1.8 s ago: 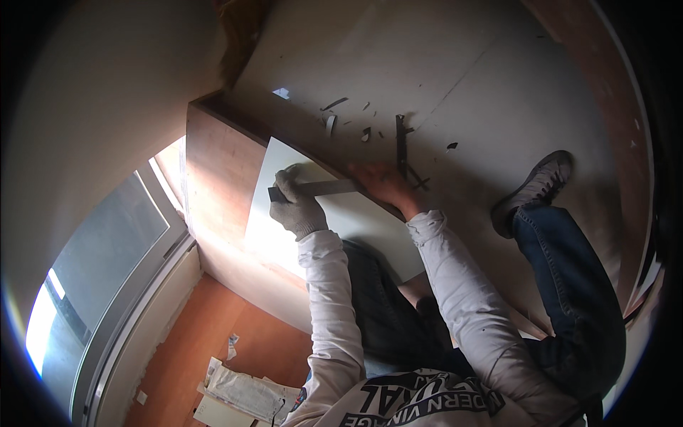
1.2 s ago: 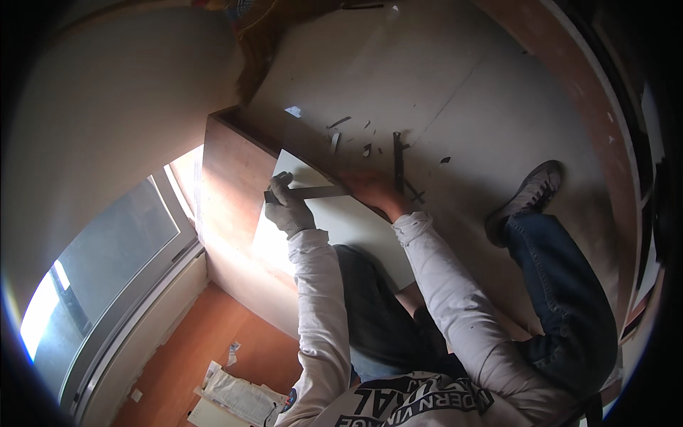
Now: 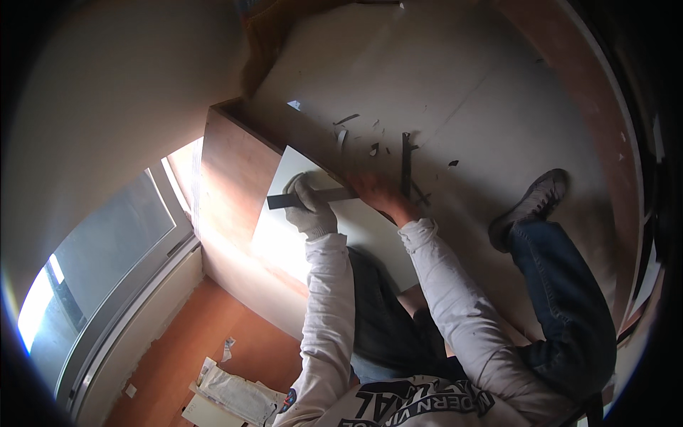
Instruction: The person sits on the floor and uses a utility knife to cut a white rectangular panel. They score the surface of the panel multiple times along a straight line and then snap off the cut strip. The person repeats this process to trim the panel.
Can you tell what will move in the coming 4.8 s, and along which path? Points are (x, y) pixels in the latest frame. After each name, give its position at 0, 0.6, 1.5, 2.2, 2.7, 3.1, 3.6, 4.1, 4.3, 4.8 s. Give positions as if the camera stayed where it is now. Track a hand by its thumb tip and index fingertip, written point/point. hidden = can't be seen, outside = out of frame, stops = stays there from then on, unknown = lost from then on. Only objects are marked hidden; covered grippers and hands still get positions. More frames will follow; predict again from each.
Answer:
long flat metal blade tool: (323, 196) (327, 193) (313, 182) (306, 176) (307, 174) (306, 170) (305, 165) (310, 177) (308, 173) (307, 165)
left hand: (300, 183)/(307, 176) (308, 173)/(306, 168) (294, 161)/(291, 159) (275, 161)/(280, 155) (279, 154)/(270, 141) (285, 143)/(279, 131) (280, 147)/(279, 137) (279, 158)/(273, 144) (282, 157)/(274, 143) (277, 147)/(276, 136)
right hand: (350, 182)/(354, 182) (354, 186)/(352, 179) (340, 175)/(339, 171) (334, 167)/(334, 169) (343, 177)/(343, 175) (347, 168)/(348, 169) (343, 167)/(347, 169) (342, 171)/(342, 170) (347, 173)/(346, 171) (339, 167)/(341, 166)

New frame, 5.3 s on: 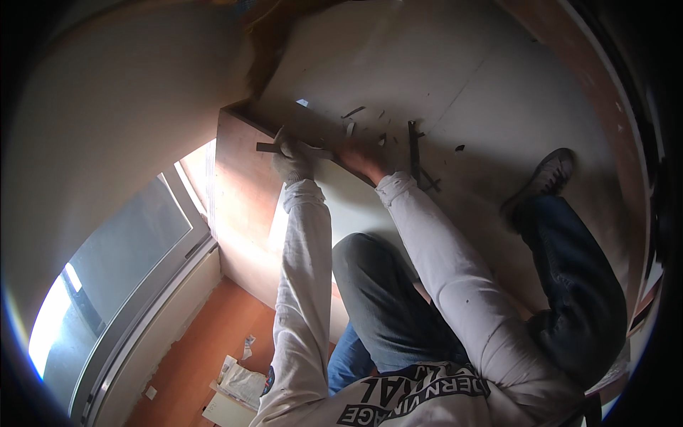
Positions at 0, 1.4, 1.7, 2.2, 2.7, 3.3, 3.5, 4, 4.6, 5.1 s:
long flat metal blade tool: (306, 152) (311, 149) (312, 149) (311, 143) (319, 83) (410, 128) (389, 169) (371, 201) (395, 209) (429, 229)
left hand: (283, 134)/(288, 125) (290, 133)/(295, 126) (291, 135)/(294, 130) (287, 132)/(293, 126) (306, 136)/(292, 119) (419, 224)/(408, 202) (397, 227)/(396, 224) (354, 192)/(356, 166) (368, 201)/(374, 181) (407, 218)/(410, 207)
right hand: (342, 147)/(345, 149) (340, 144)/(342, 142) (333, 141)/(338, 145) (336, 140)/(336, 141) (344, 89)/(352, 109) (425, 152)/(436, 159) (407, 190)/(407, 186) (391, 231)/(392, 228) (414, 245)/(416, 240) (447, 262)/(447, 262)

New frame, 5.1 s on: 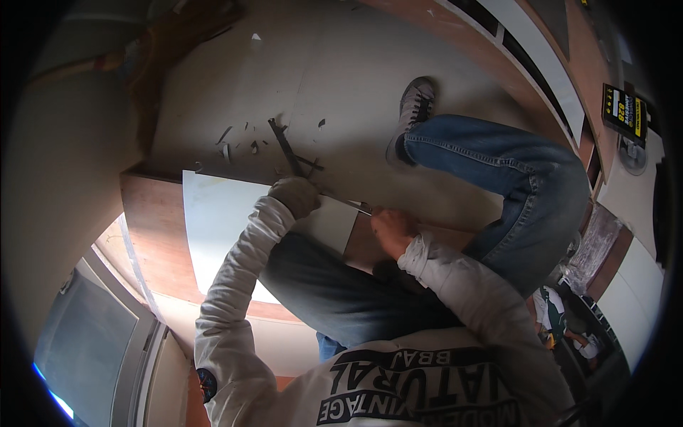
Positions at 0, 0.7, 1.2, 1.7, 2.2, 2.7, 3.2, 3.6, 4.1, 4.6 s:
white rectangular panel: (248, 219) (255, 239) (253, 220) (246, 221) (248, 184) (250, 188) (244, 204) (241, 207) (240, 202) (253, 215)
long flat metal blade tool: (344, 203) (331, 121) (290, 131) (276, 144) (315, 140) (311, 114) (293, 158) (266, 97) (192, 103) (183, 133)
left hand: (316, 203)/(314, 192) (241, 237)/(225, 231) (277, 277)/(257, 294) (274, 282)/(251, 296) (224, 239)/(199, 247) (308, 242)/(280, 243) (286, 270)/(253, 279) (246, 265)/(216, 271) (201, 251)/(190, 263) (212, 259)/(200, 270)
right hand: (380, 226)/(380, 226) (356, 160)/(363, 163) (313, 172)/(310, 164) (305, 187)/(303, 179) (332, 184)/(333, 180) (304, 154)/(307, 145) (321, 186)/(326, 183) (299, 148)/(303, 137) (234, 137)/(236, 129) (206, 144)/(206, 139)

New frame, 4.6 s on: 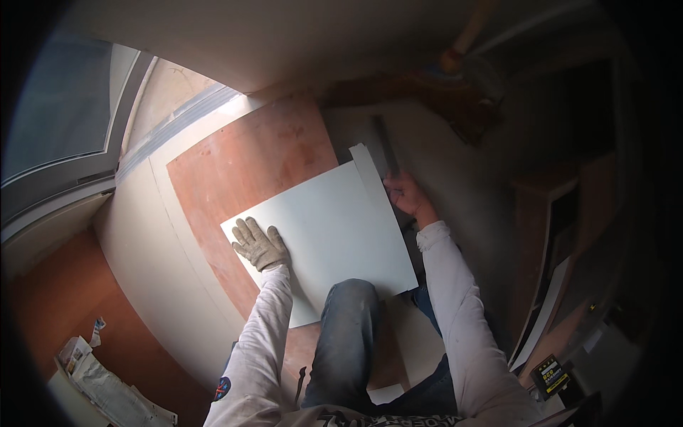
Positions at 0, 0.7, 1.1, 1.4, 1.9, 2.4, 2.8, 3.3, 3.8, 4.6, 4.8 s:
white rectangular panel: (326, 235) (328, 225) (324, 228) (335, 224) (341, 225) (335, 221) (327, 220) (318, 222) (323, 223) (330, 232) (333, 230)
long flat metal blade tool: (385, 147) (408, 122) (398, 158) (401, 210) (375, 195) (369, 182) (361, 175) (357, 171) (359, 174) (362, 250) (369, 255)
left hand: (272, 229)/(249, 219) (279, 221)/(254, 211) (290, 213)/(275, 195) (356, 145)/(354, 123) (364, 142)/(371, 133) (358, 137)/(369, 122) (363, 137)/(370, 125) (359, 132)/(368, 122) (362, 130)/(370, 119) (356, 157)/(373, 153) (359, 161)/(371, 157)
right hand: (388, 178)/(390, 175) (378, 159)/(389, 156) (405, 182)/(405, 183) (416, 256)/(417, 241) (390, 248)/(392, 223) (384, 231)/(387, 209) (362, 222)/(374, 205) (351, 214)/(362, 205) (360, 210)/(366, 206) (375, 286)/(376, 283) (378, 300)/(380, 296)

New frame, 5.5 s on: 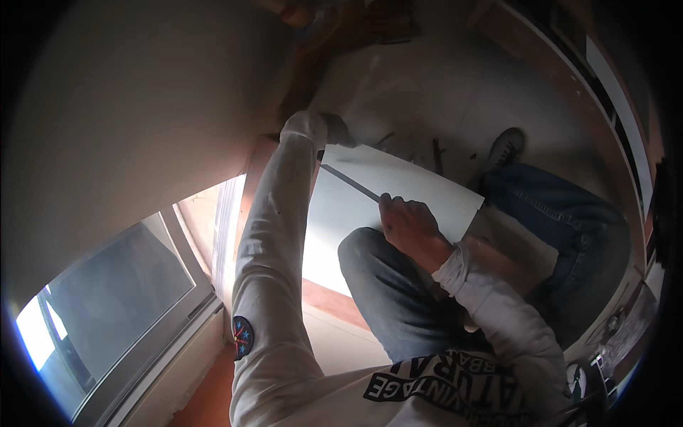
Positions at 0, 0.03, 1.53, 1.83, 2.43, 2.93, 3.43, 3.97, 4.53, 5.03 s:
white rectangular panel: (368, 218) (368, 217) (378, 204) (384, 199) (383, 198) (374, 206) (374, 215) stops
long flat metal blade tool: (352, 183) (354, 184) (396, 167) (376, 168) (355, 170) (357, 164) (357, 163) (348, 165) stops
left hand: (336, 142)/(338, 143) (336, 142)/(338, 143) (312, 151)/(304, 146) (316, 151)/(310, 147) (317, 150)/(314, 145) (329, 150)/(331, 134) (319, 153)/(319, 162) (319, 149)/(319, 154) (319, 144)/(323, 145) (315, 146)/(318, 145)
right hand: (388, 212)/(391, 202) (390, 213)/(393, 203) (426, 194)/(424, 182) (415, 197)/(411, 184) (397, 201)/(397, 191) (396, 196)/(398, 193) (391, 190)/(393, 186) (382, 197)/(385, 192) (375, 195)/(380, 191) (376, 189)/(380, 187)

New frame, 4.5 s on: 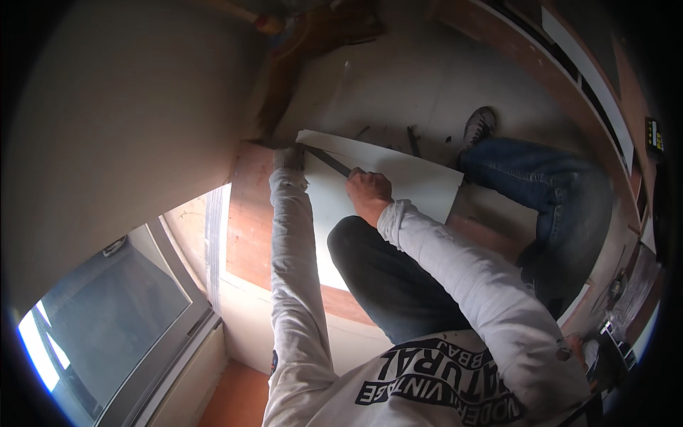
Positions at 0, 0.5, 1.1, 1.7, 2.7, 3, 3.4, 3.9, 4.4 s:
long flat metal blade tool: (328, 159) (325, 159) (327, 154) (326, 157) (361, 162) (370, 170) (361, 165) stops
left hand: (298, 144)/(302, 145) (295, 148)/(298, 147) (299, 140)/(299, 142) (299, 141)/(298, 144) (329, 146)/(322, 134) (352, 163)/(348, 151) (339, 159)/(339, 149) (339, 164)/(340, 161) (344, 155)/(338, 154)
right hand: (357, 185)/(361, 181) (357, 180)/(361, 177) (360, 174)/(362, 169) (359, 182)/(361, 180) (400, 191)/(402, 187) (417, 199)/(419, 195) (401, 194)/(403, 189) (398, 194)/(406, 191) (405, 184)/(407, 183)

